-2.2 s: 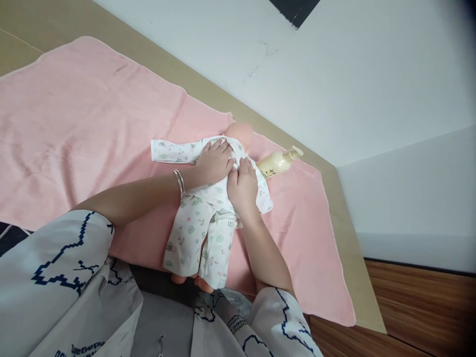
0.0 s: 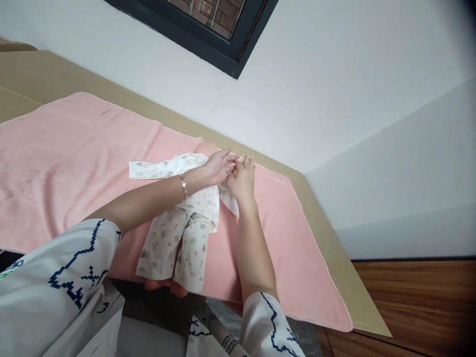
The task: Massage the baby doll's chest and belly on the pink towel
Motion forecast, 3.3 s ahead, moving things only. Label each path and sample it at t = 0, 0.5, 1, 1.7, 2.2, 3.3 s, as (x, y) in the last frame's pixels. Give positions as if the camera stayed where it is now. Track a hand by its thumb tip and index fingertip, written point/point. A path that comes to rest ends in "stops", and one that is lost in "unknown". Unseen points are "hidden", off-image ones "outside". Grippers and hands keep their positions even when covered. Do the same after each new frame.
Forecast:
left hand: (228, 146)/(243, 156) (231, 189)/(256, 169) (202, 163)/(211, 158) (196, 173)/(201, 171) (199, 180)/(200, 167) (197, 170)/(202, 161)
right hand: (234, 172)/(233, 159) (213, 209)/(214, 164) unknown

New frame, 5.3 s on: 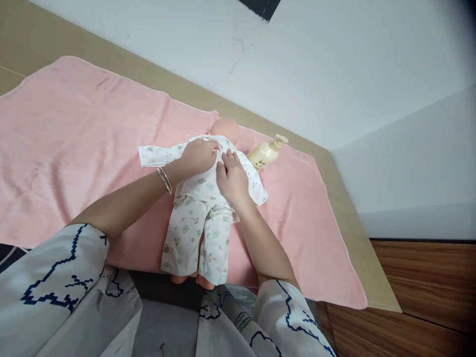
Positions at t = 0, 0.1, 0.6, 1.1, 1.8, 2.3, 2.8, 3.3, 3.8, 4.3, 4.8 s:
left hand: (214, 151)/(217, 156) (213, 156)/(213, 162) (218, 154)/(221, 144) (220, 160)/(219, 154) (219, 170)/(222, 159) (219, 156)/(217, 143) (216, 155)/(214, 147) (218, 159)/(213, 161) (221, 157)/(221, 146) (218, 156)/(217, 145) (218, 156)/(217, 146)
right hand: (220, 163)/(221, 153) (221, 159)/(223, 149) (222, 167)/(221, 155) (226, 162)/(224, 150) (225, 159)/(226, 146) (220, 168)/(220, 157) (221, 164)/(221, 152) (224, 155)/(226, 144) (223, 159)/(225, 146) (228, 158)/(225, 143) (221, 161)/(219, 147)

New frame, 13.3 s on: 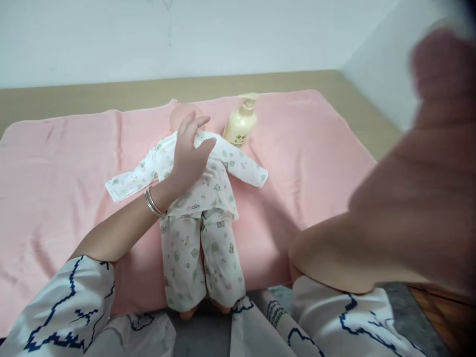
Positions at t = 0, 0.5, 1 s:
left hand: (216, 132)/(214, 116) (212, 77)/(235, 90) (143, 118)/(173, 118)

